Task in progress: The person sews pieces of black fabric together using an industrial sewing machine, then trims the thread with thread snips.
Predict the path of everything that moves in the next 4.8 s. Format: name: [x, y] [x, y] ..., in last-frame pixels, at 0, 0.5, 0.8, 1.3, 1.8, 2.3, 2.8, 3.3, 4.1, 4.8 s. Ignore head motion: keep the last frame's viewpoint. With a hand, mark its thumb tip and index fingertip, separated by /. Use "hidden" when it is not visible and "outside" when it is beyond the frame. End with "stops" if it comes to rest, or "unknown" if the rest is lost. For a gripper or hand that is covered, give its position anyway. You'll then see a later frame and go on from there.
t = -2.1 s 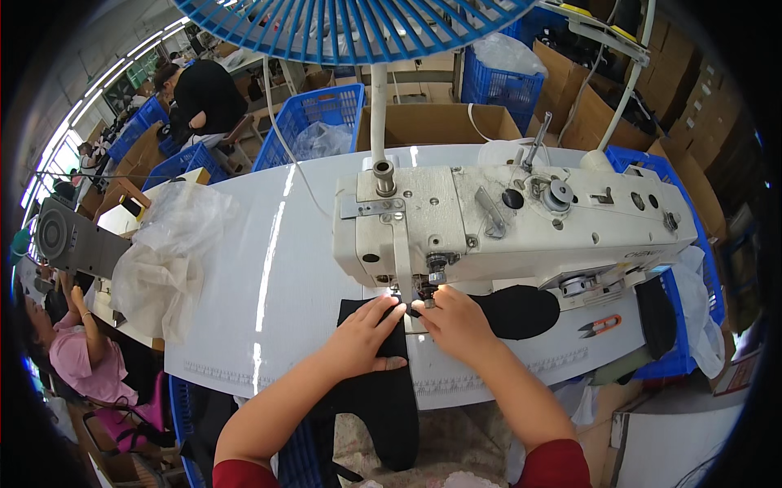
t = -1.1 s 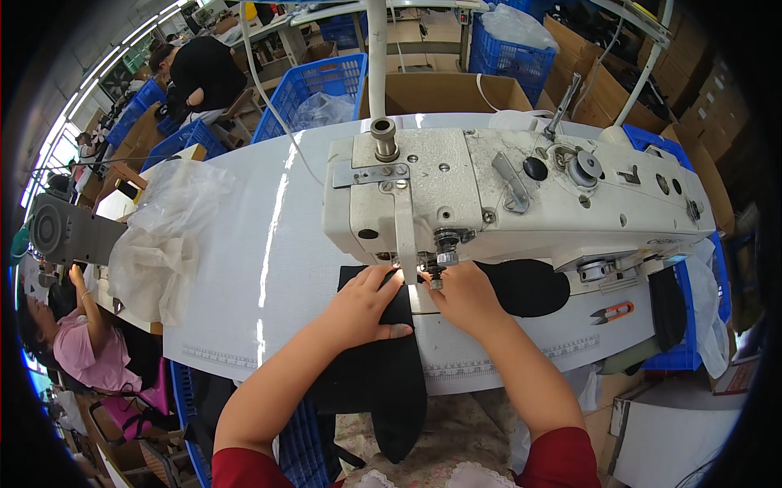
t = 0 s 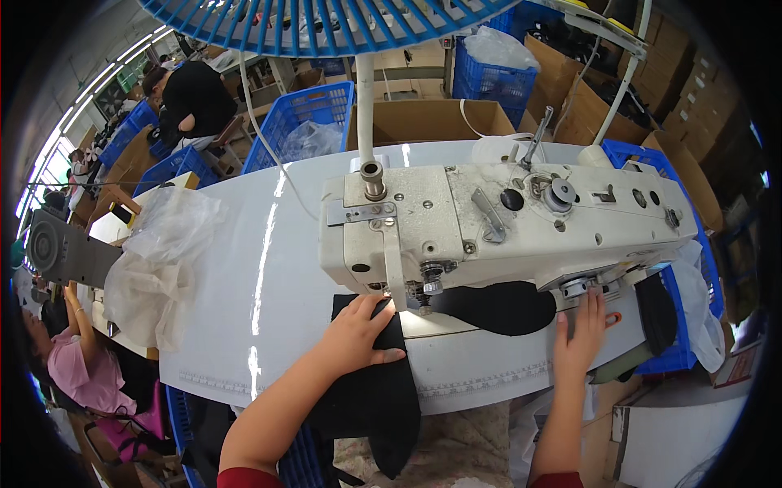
large black fabric panel: [373, 390] [371, 394] [371, 393] [371, 394] [372, 393] [388, 394] [372, 402] [325, 354] [316, 348] [335, 347]
oval black fabric piece: [499, 307] [499, 307] [499, 307] [499, 307] [499, 307] [508, 304] [506, 322] [463, 366] [435, 370] [433, 354]
left hand: [403, 354]/[393, 308] [401, 356]/[392, 304] [402, 356]/[393, 304] [402, 356]/[394, 303] [402, 355]/[396, 301] [410, 354]/[393, 306] [407, 353]/[393, 303] [402, 359]/[396, 311] [397, 375]/[397, 322] [367, 435]/[395, 397]
right hand: [565, 317]/[584, 294] [562, 320]/[579, 297] [564, 320]/[579, 297] [564, 321]/[579, 297] [568, 319]/[580, 296] [431, 310]/[426, 304] [427, 311]/[425, 305] [420, 323]/[418, 307] [417, 348]/[414, 325] [449, 415]/[430, 386]

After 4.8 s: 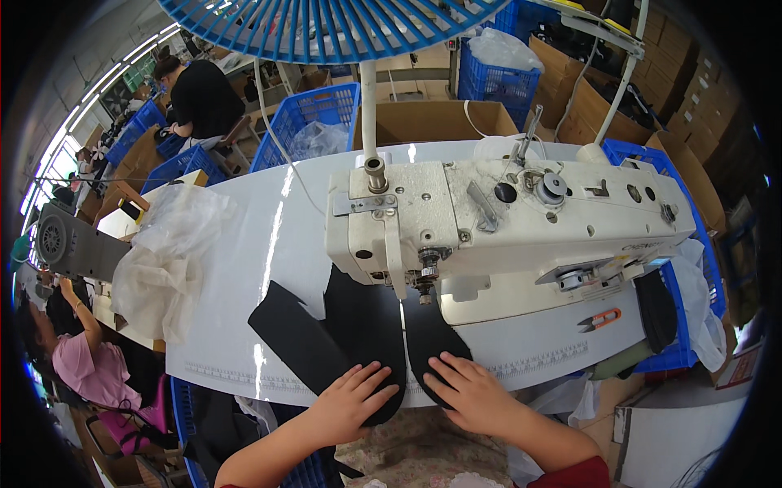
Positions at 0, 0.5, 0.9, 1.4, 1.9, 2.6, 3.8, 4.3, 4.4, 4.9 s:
large black fabric panel: [340, 338] [335, 335] [335, 326] [334, 315] [329, 305] [316, 285] [307, 266] [306, 270] [306, 269] [305, 261]
oval black fabric piece: [435, 348] [434, 341] [433, 334] [432, 323] [430, 313] [426, 305] [420, 302] [415, 301] stops
left hand: [369, 426]/[397, 388] [373, 411]/[389, 394] [372, 404]/[390, 384] [373, 389]/[389, 370] [374, 374]/[388, 355] [372, 353]/[384, 334] [362, 332]/[379, 319] [371, 333]/[382, 328] [372, 332]/[382, 328] [379, 321]/[377, 320]
right hand: [449, 408]/[431, 378] [455, 394]/[430, 383] [453, 384]/[431, 371] [453, 370]/[431, 356] [451, 351]/[429, 339] [444, 330]/[424, 319] [431, 312]/[421, 303] [432, 314]/[425, 306] [431, 314]/[424, 306] [428, 305]/[421, 296]

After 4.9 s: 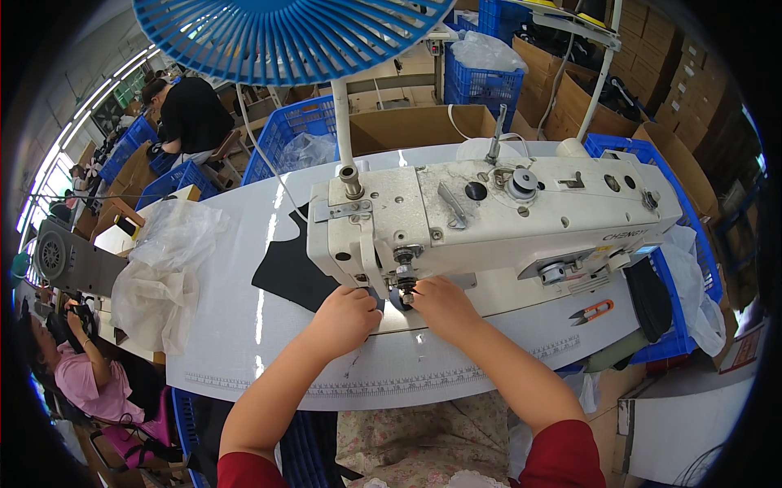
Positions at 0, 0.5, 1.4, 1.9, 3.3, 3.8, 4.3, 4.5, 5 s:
large black fabric panel: [295, 268] [293, 266] [294, 272] [295, 275] [302, 294] [302, 292] [300, 287] [300, 272] [321, 309]
left hand: [369, 324]/[367, 323] [374, 313]/[372, 311] [375, 317]/[376, 311] [377, 314]/[377, 309] [375, 321]/[377, 309] [376, 321]/[376, 315] [373, 319]/[377, 306] [347, 307]/[360, 288] [372, 336]/[370, 331]
right hand: [417, 306]/[409, 298] [414, 302]/[411, 299] [409, 315]/[408, 313] [403, 312]/[401, 306] [422, 309]/[419, 302] [411, 310]/[406, 305] [411, 315]/[410, 310] [434, 287]/[430, 279] [425, 318]/[420, 310]

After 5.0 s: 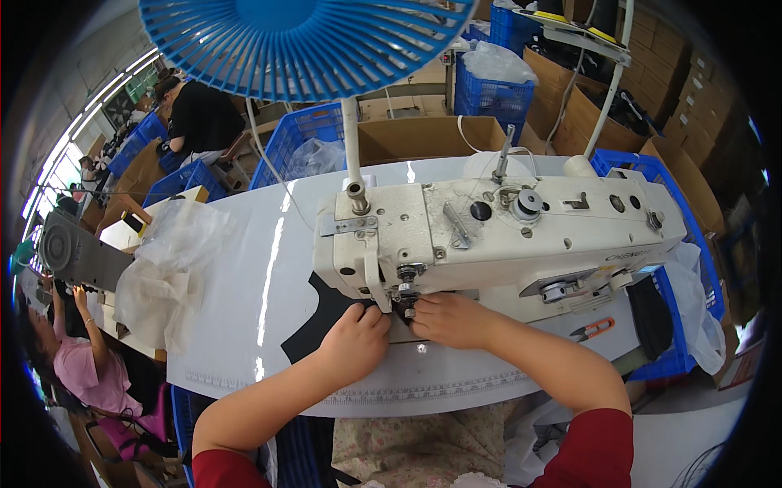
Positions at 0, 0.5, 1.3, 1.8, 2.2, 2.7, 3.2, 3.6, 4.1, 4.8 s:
large black fabric panel: [324, 317] [321, 315] [323, 316] [320, 321] [319, 322] [317, 320] [317, 319] [317, 298] [322, 308] [326, 301]
oval black fabric piece: hidden hidden hidden hidden [446, 296] [449, 296] [450, 295] [425, 302] [422, 306] [465, 300]
left hand: [374, 346]/[371, 340] [369, 344]/[373, 332] [379, 335]/[381, 325] [380, 337]/[382, 322] [381, 339]/[383, 322] [381, 331]/[382, 317] [384, 328]/[384, 318] [338, 337]/[343, 320] [352, 348]/[357, 334] [366, 341]/[371, 329]
right hand: [426, 330]/[422, 322] [427, 326]/[419, 320] [419, 320]/[402, 310] [416, 326]/[418, 323] [418, 329]/[414, 323] [415, 328]/[417, 326] [412, 323]/[407, 315] [450, 315]/[443, 292] [435, 347]/[437, 341] [421, 335]/[419, 330]

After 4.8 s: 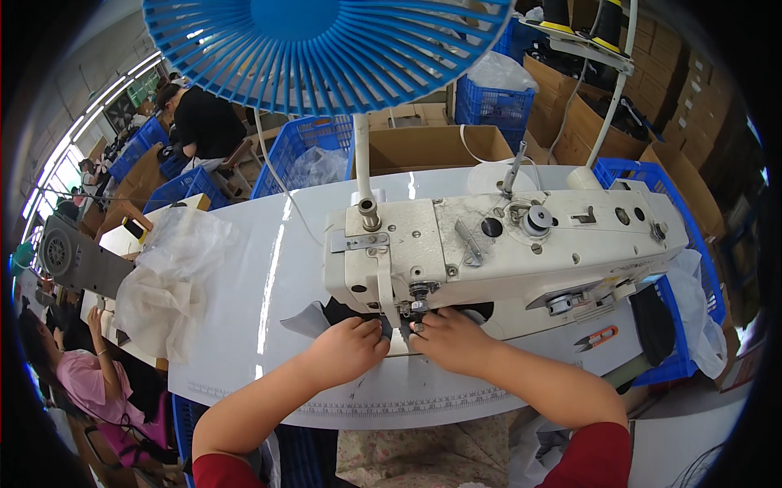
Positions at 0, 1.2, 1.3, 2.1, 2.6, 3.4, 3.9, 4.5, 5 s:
large black fabric panel: [332, 314] [337, 316] [337, 316] [346, 316] [348, 314] [343, 317] [351, 323] stops
oval black fabric piece: [470, 312] [466, 312] [467, 312] [459, 315] [459, 316] [457, 313] [452, 317] [447, 317] [444, 314]
left hand: [372, 353]/[377, 342] [385, 347]/[383, 341] [384, 349]/[383, 342] [378, 358]/[377, 350] [377, 354]/[379, 346] [389, 343]/[385, 337] [383, 353]/[384, 349] [380, 352]/[381, 348] [380, 348]/[382, 344]
right hand: [427, 346]/[425, 342] [419, 339]/[417, 332] [421, 341]/[418, 333] [419, 357]/[423, 353] [421, 355]/[414, 342] [419, 339]/[415, 327] [417, 349]/[416, 343] stops

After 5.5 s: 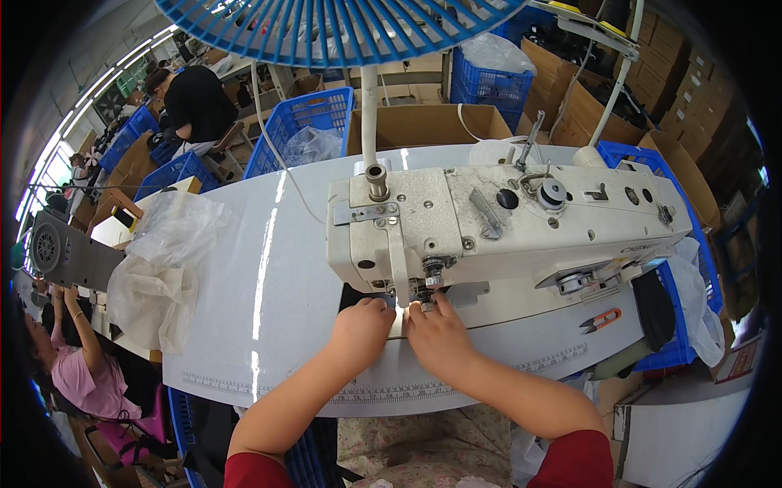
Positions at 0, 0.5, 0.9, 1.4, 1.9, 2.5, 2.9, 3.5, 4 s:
left hand: [381, 326]/[383, 323] [385, 322]/[387, 319] [382, 318]/[387, 312] [390, 317]/[389, 312] [393, 319]/[395, 311] [386, 312]/[388, 307] stops
right hand: [418, 331]/[416, 317] [419, 332]/[420, 323] [412, 329]/[409, 312] [448, 297]/[444, 285] [444, 303]/[441, 293] [435, 309]/[437, 306] [427, 313]/[414, 302] [419, 327]/[419, 322] [408, 324]/[408, 319]

